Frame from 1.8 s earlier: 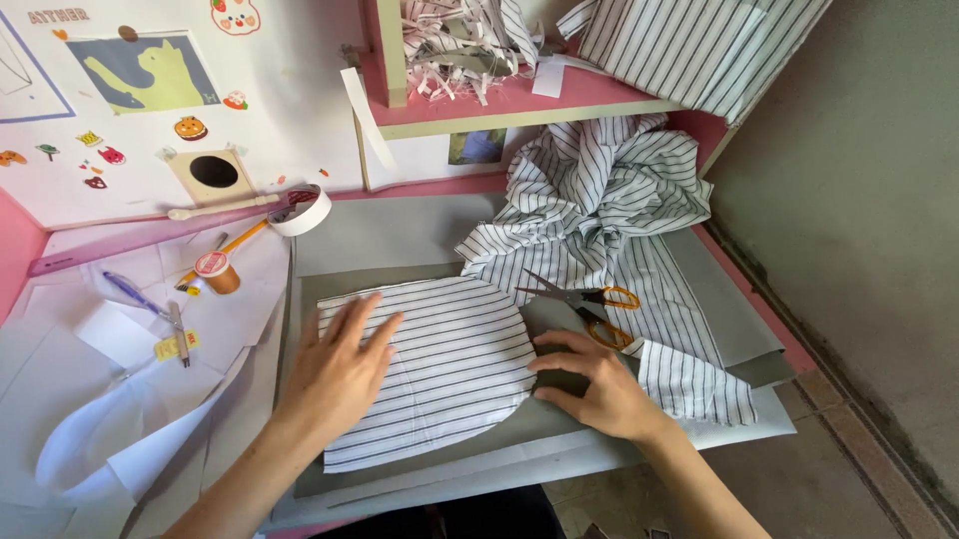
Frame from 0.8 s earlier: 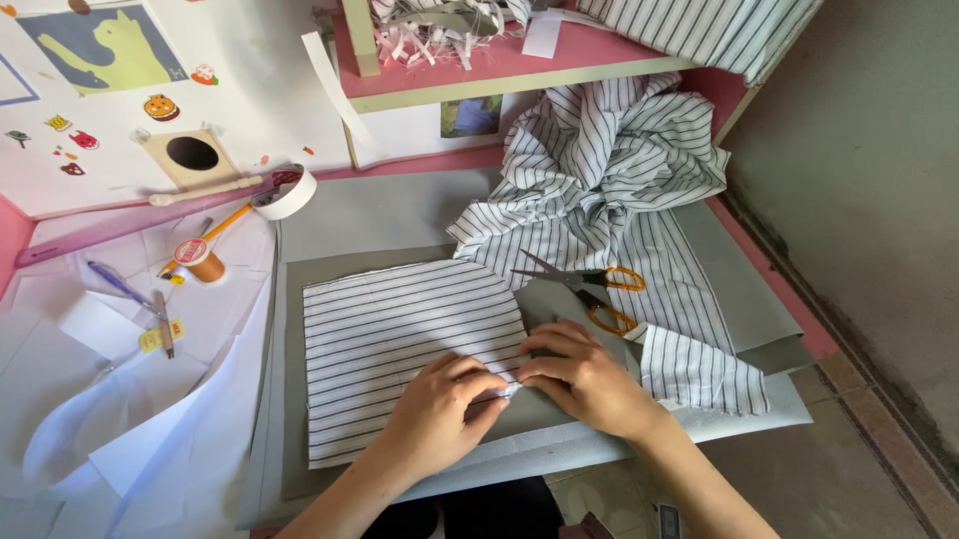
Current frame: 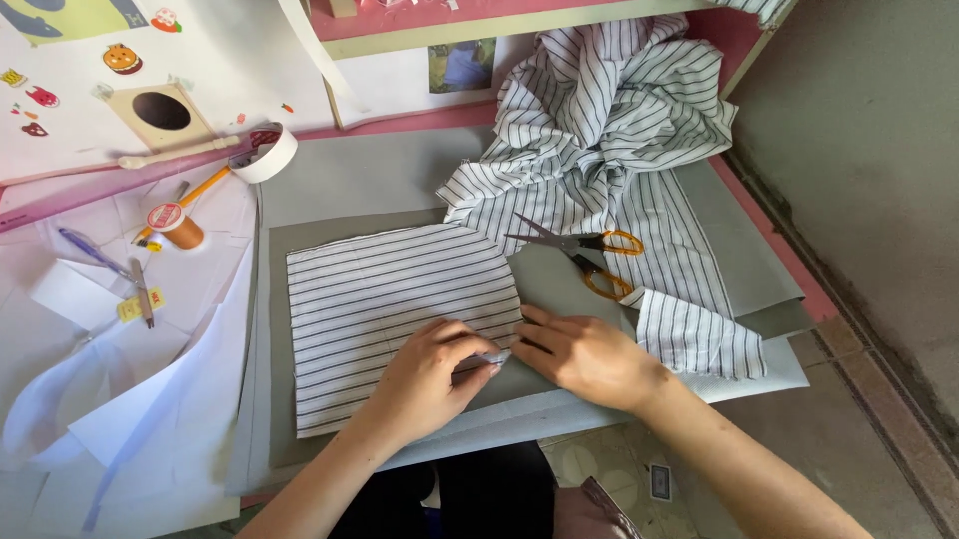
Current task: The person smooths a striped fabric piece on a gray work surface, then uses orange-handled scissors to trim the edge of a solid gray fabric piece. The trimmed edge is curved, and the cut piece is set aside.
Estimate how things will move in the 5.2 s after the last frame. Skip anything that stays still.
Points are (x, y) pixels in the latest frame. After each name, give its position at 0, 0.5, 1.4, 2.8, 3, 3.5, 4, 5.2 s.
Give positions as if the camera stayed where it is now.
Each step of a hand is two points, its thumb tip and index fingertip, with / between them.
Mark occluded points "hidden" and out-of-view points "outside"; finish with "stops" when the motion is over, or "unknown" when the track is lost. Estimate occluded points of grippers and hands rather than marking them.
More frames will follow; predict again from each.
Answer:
left hand: (489, 366)/(492, 355) (488, 369)/(492, 355) (490, 374)/(489, 352) (475, 346)/(501, 344) (474, 347)/(498, 346) (447, 347)/(475, 335) (339, 326)/(317, 259) (406, 375)/(400, 307)
right hand: (526, 352)/(510, 348) (512, 341)/(514, 346) (508, 334)/(515, 337) (526, 341)/(514, 331) (527, 339)/(517, 333) (534, 338)/(513, 335) (265, 411)/(285, 314) (431, 454)/(437, 370)

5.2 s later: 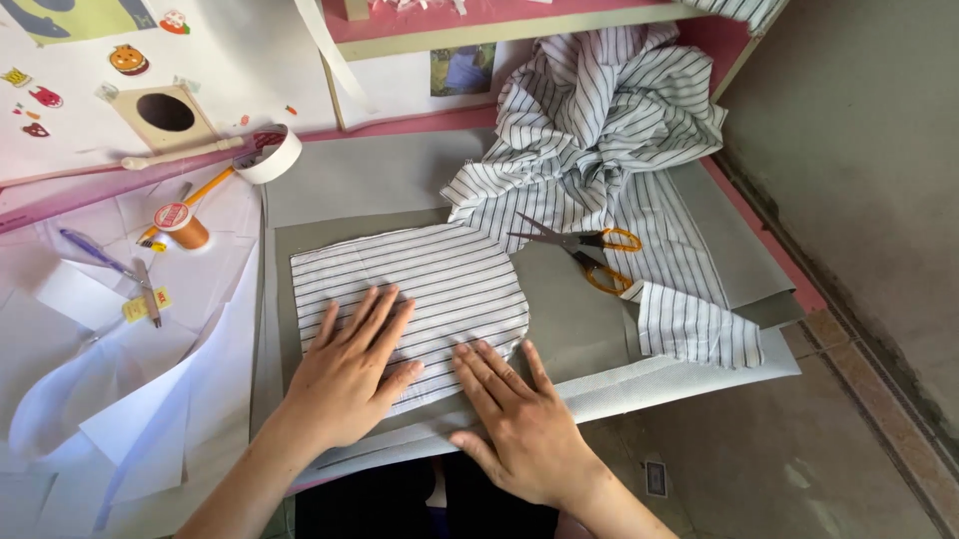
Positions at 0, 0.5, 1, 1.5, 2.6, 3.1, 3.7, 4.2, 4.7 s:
striped fabric piece with gray backing: (411, 317) (411, 317) (411, 317) (411, 317) (411, 317) (411, 317) (408, 323) (456, 324) (434, 333)
left hand: (419, 368)/(412, 301) (421, 369)/(410, 300) (420, 370)/(409, 301) (419, 368)/(409, 299) (420, 366)/(400, 310) (381, 339)/(351, 281) (336, 283)/(319, 273) (423, 440)/(385, 449) (410, 277)/(405, 215)
right hand: (448, 441)/(452, 361) (476, 428)/(526, 344) (466, 391)/(516, 302) (436, 373)/(481, 282) (386, 301)/(396, 242) (387, 289)/(413, 227) (513, 228)/(490, 244) (505, 266)/(482, 231) (498, 297)/(483, 198)

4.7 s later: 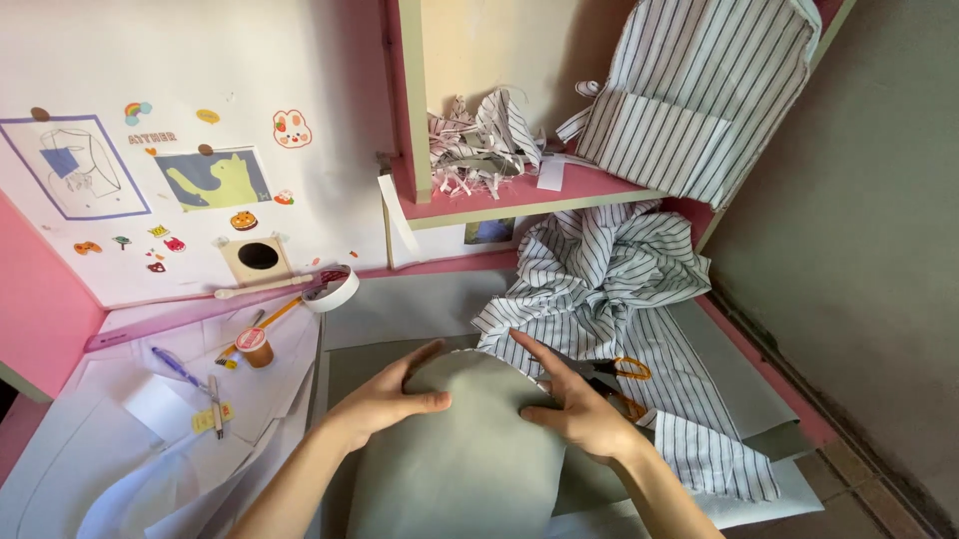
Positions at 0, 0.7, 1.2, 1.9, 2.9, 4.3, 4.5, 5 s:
striped fabric piece with gray backing: (465, 449) (421, 409) (420, 426) (397, 398) (367, 355) (354, 352) stops
orange-handled scissors: (602, 373) (602, 373) (598, 375) (493, 329) (482, 349) (468, 369) (467, 365) (469, 359)
left hand: (448, 397)/(443, 343) (386, 365)/(363, 384) (382, 382)/(379, 386) (379, 347)/(362, 362) (303, 314)/(314, 321) (301, 315)/(317, 314) stops
right hand: (522, 417)/(508, 333) (628, 404)/(601, 345) (622, 401)/(617, 349) (468, 350)/(478, 322) (465, 373)/(455, 346) (454, 378)/(444, 356) (455, 377)/(443, 355) (459, 377)/(449, 362)

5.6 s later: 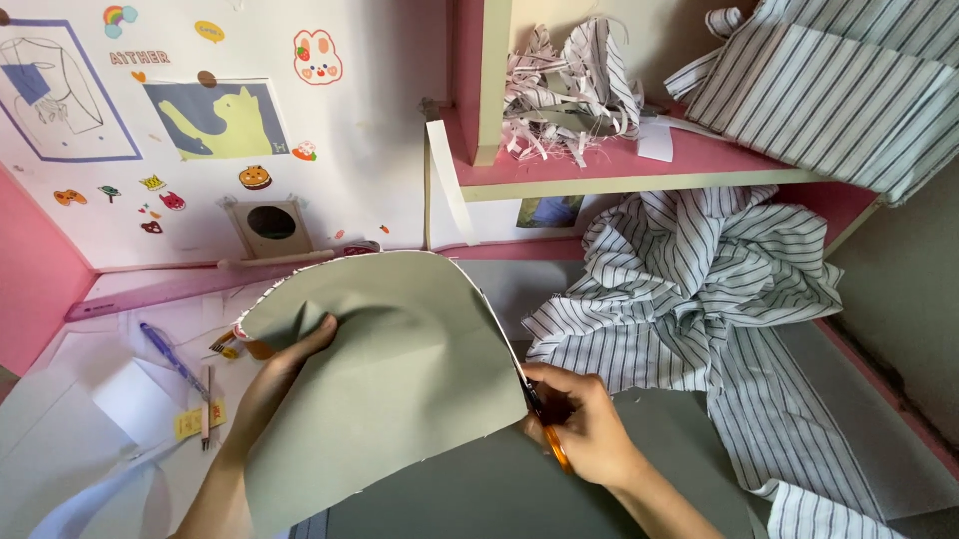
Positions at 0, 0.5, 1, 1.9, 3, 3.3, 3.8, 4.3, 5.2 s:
striped fabric piece with gray backing: (384, 374) (383, 381) (395, 395) (443, 451) (378, 438) (366, 434) (368, 446) stops
orange-handled scissors: (535, 401) (532, 398) (535, 400) (526, 382) (541, 383) (530, 406) (519, 437) (506, 429) (503, 427)
left hand: (330, 323)/(346, 317) (337, 324)/(350, 321) (355, 331)/(375, 334) (403, 401)/(387, 360) (342, 365)/(345, 365) (331, 348)/(331, 354) (328, 362)/(342, 349) (334, 364)/(342, 350) (323, 384)/(345, 353)
right hand: (522, 418)/(507, 377) (523, 420)/(507, 382) (528, 424)/(511, 383) (506, 419)/(498, 377) (518, 402)/(509, 383) (513, 436)/(504, 409) (512, 472)/(499, 426) (544, 465)/(499, 419) (544, 458)/(498, 408)

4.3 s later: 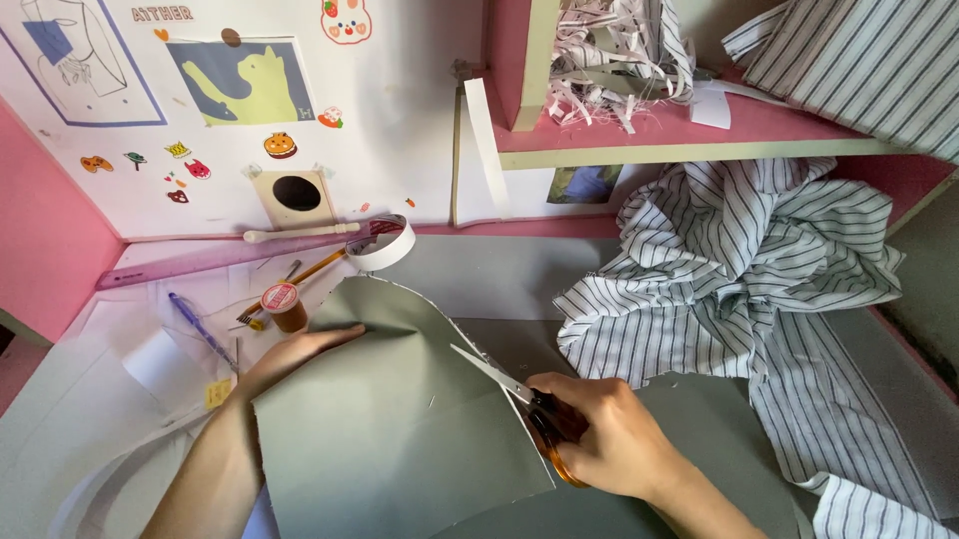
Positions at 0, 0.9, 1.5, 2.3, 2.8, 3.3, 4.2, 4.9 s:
striped fabric piece with gray backing: (396, 419) (394, 422) (393, 421) (399, 426) (413, 432) (413, 429) (425, 432) (425, 438)
orange-handled scissors: (533, 407) (530, 405) (531, 400) (537, 401) (530, 394) (533, 393) stops
left hand: (356, 336)/(364, 323) (345, 356)/(367, 325) (362, 330)/(365, 326) (364, 345)/(376, 327) (390, 339)/(390, 347) (388, 337)/(390, 342) (402, 344)/(407, 350) (407, 348)/(415, 366)
right hand: (572, 444)/(526, 396) (572, 438)/(525, 386) (572, 430)/(526, 381) (533, 422)/(524, 396) (573, 432)/(525, 382) (581, 429)/(526, 381) (544, 422)/(525, 392) (544, 417)/(524, 394)

